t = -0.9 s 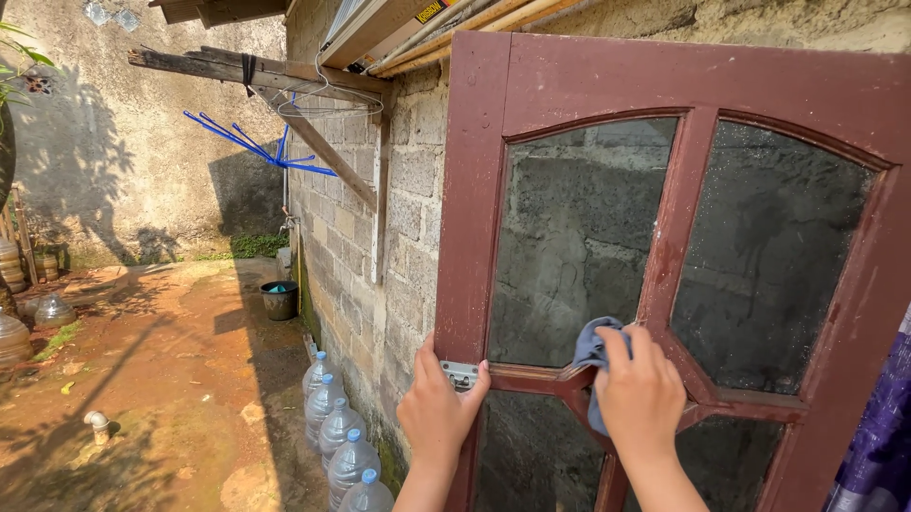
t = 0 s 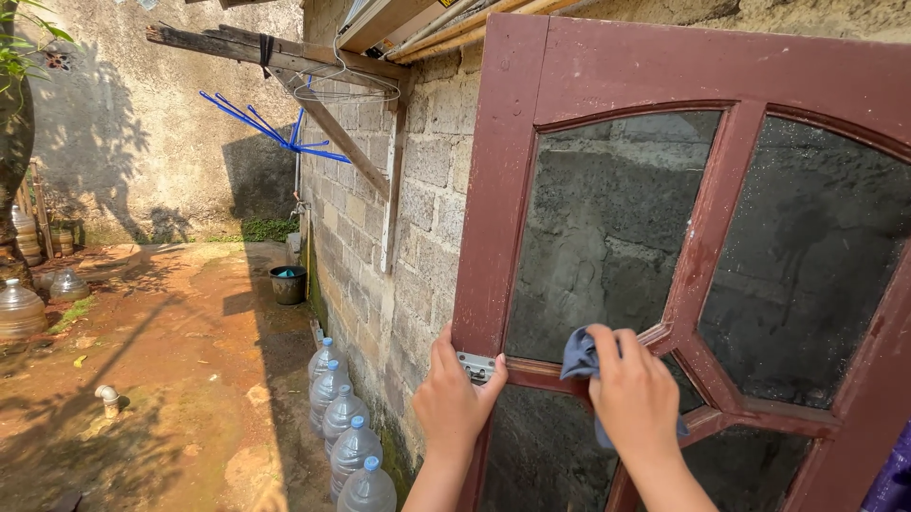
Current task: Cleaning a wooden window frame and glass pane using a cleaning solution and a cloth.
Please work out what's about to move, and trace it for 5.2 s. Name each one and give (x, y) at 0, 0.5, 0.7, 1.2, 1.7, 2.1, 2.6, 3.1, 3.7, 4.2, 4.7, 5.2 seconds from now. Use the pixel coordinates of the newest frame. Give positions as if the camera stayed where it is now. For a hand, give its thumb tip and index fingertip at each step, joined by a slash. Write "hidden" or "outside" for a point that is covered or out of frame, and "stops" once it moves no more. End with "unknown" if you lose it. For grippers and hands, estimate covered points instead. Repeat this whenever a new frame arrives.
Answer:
blue-grey cleaning cloth: (588, 364) (616, 311) (566, 340) (575, 321) (619, 280) (572, 321) (560, 340) (602, 334) (563, 386) (566, 376) (571, 408) (677, 461)
left hand: (502, 357)/(447, 325) (498, 355)/(444, 324) (497, 353)/(441, 325) (498, 355)/(443, 324) (496, 359)/(444, 324) (497, 359)/(444, 328) (497, 360)/(445, 329) (497, 355)/(444, 324) (498, 356)/(447, 322) (501, 354)/(451, 323) (500, 356)/(450, 323) (527, 375)/(479, 338)
right hand: (604, 372)/(595, 334) (626, 317)/(636, 286) (579, 345)/(577, 314) (594, 316)/(585, 301) (637, 284)/(644, 256) (588, 324)/(587, 293) (572, 348)/(573, 315) (611, 336)/(621, 305) (569, 385)/(572, 354) (574, 380)/(583, 346) (572, 406)/(581, 373) (679, 443)/(695, 409)

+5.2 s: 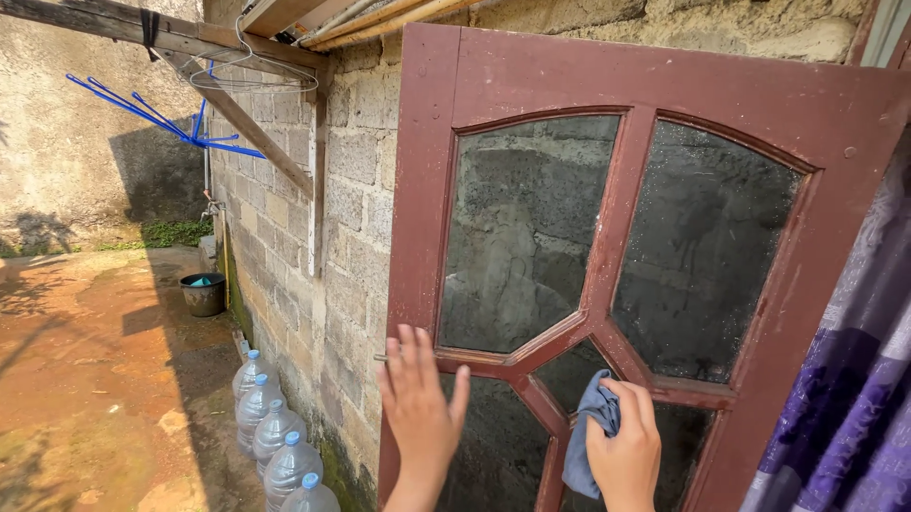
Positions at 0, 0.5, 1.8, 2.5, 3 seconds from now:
blue-grey cleaning cloth: (589, 430) (607, 471) outside outside outside
left hand: (455, 365)/(406, 333) (569, 449)/(562, 402) outside outside (587, 503)/(594, 458)
right hand: (595, 415)/(607, 381) (623, 473)/(624, 424) outside outside outside/(657, 478)

